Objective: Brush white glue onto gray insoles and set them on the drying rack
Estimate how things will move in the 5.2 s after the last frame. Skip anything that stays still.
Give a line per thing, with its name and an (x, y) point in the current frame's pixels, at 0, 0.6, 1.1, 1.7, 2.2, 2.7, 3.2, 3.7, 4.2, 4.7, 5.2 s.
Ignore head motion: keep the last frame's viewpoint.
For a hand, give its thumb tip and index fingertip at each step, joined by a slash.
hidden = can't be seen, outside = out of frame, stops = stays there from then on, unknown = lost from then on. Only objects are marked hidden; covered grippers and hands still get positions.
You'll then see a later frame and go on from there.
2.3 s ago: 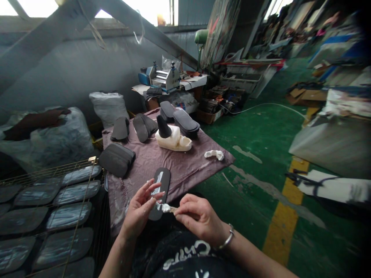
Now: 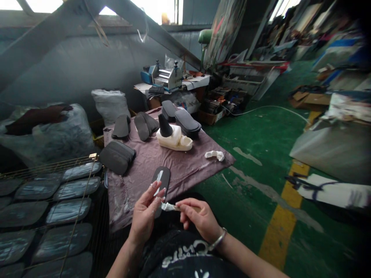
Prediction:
wooden-handled glue brush: (177, 208) (178, 206) (176, 206) (176, 207) (175, 207) (175, 209) (173, 202) (173, 201) (173, 203) stops
left hand: (160, 197)/(156, 183) (156, 196)/(151, 182) (155, 196)/(149, 184) (158, 198)/(154, 186) (158, 197)/(154, 186) (159, 200)/(157, 188) (148, 193)/(148, 182) (157, 193)/(159, 185) (161, 198)/(162, 193) (162, 200)/(165, 198) (162, 198)/(165, 196)

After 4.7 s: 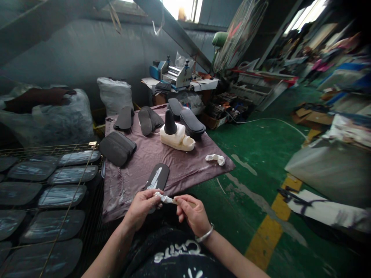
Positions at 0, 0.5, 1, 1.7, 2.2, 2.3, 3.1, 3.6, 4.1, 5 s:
wooden-handled glue brush: (174, 202) (175, 201) (178, 198) (172, 203) (173, 205) (174, 206) (170, 199) (176, 188) (175, 185) (176, 179)
left hand: (162, 196)/(164, 194) (162, 194)/(165, 192) (157, 190)/(159, 188) (159, 195)/(162, 194) (162, 200)/(165, 200) (162, 200)/(165, 200) (161, 191)/(163, 191) (142, 173)/(155, 175) (134, 172)/(146, 173) (171, 197)/(163, 177)
right hand: (179, 199)/(175, 200) (180, 198)/(176, 199) (183, 196)/(178, 196) (178, 207)/(173, 204) (178, 209)/(173, 207) (179, 209)/(174, 207) (173, 198)/(170, 199) (179, 187)/(176, 188) (180, 189)/(175, 185) (179, 183)/(174, 178)

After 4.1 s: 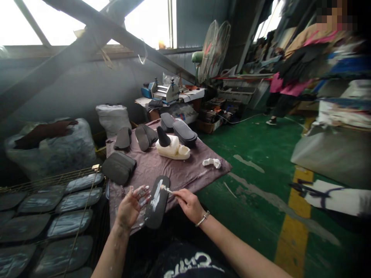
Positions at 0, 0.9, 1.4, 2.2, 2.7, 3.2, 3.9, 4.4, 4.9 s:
wooden-handled glue brush: (173, 194) (175, 188) (176, 186) stops
left hand: (134, 187)/(146, 187) (173, 208)/(163, 189) (165, 217)/(161, 200) (166, 199)/(158, 184) (161, 218)/(155, 199) (172, 229)/(164, 204) (167, 239)/(158, 214) (164, 231)/(155, 209) (128, 222)/(140, 206)
right hand: (179, 198)/(173, 194) (178, 192)/(173, 188) (179, 189)/(175, 186) stops

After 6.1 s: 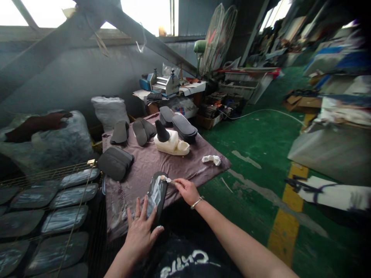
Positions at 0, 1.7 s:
wooden-handled glue brush: (173, 182) (180, 176)
right hand: (177, 183)/(174, 182) (187, 175)/(189, 164)

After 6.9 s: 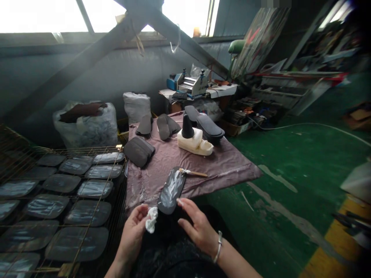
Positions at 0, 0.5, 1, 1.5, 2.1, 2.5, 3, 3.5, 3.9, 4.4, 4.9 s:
wooden-handled glue brush: (194, 173) (194, 173) (194, 173) (192, 173) (186, 173) (177, 198) (181, 174) (176, 184) (173, 184) (180, 182) (174, 200)
crumpled white rag: (151, 219) (188, 197) (208, 179) (207, 172) stops
left hand: (147, 215)/(145, 205) (154, 211)/(170, 206) (156, 217)/(165, 219) (165, 209)/(166, 210) stops
right hand: (185, 216)/(182, 199) (188, 203)/(184, 190) (210, 180)/(209, 169) (199, 173)/(198, 168) (181, 172)/(183, 173) (170, 198)/(172, 202) (171, 174)/(173, 177) (166, 188)/(168, 190) (163, 188)/(164, 190) (176, 173)/(178, 180) (169, 199)/(172, 205)

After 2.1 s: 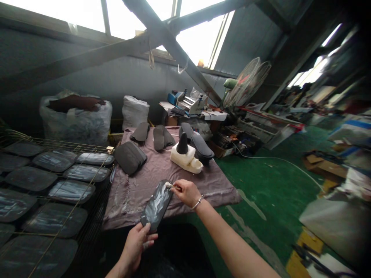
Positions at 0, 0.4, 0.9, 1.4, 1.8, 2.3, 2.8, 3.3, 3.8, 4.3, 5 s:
wooden-handled glue brush: (175, 188) (163, 213) (170, 188) (164, 198) (161, 198) (168, 197) (160, 216) (159, 218) (156, 213) (171, 190) (170, 190)
right hand: (173, 188)/(174, 188) (159, 214)/(160, 218) (163, 188)/(164, 191) (156, 202)/(157, 205) (153, 202)/(153, 204) (167, 188)/(169, 195) (158, 215)/(159, 221) (156, 215)/(157, 222) (158, 202)/(159, 210) (169, 188)/(168, 192) (164, 193)/(162, 193)

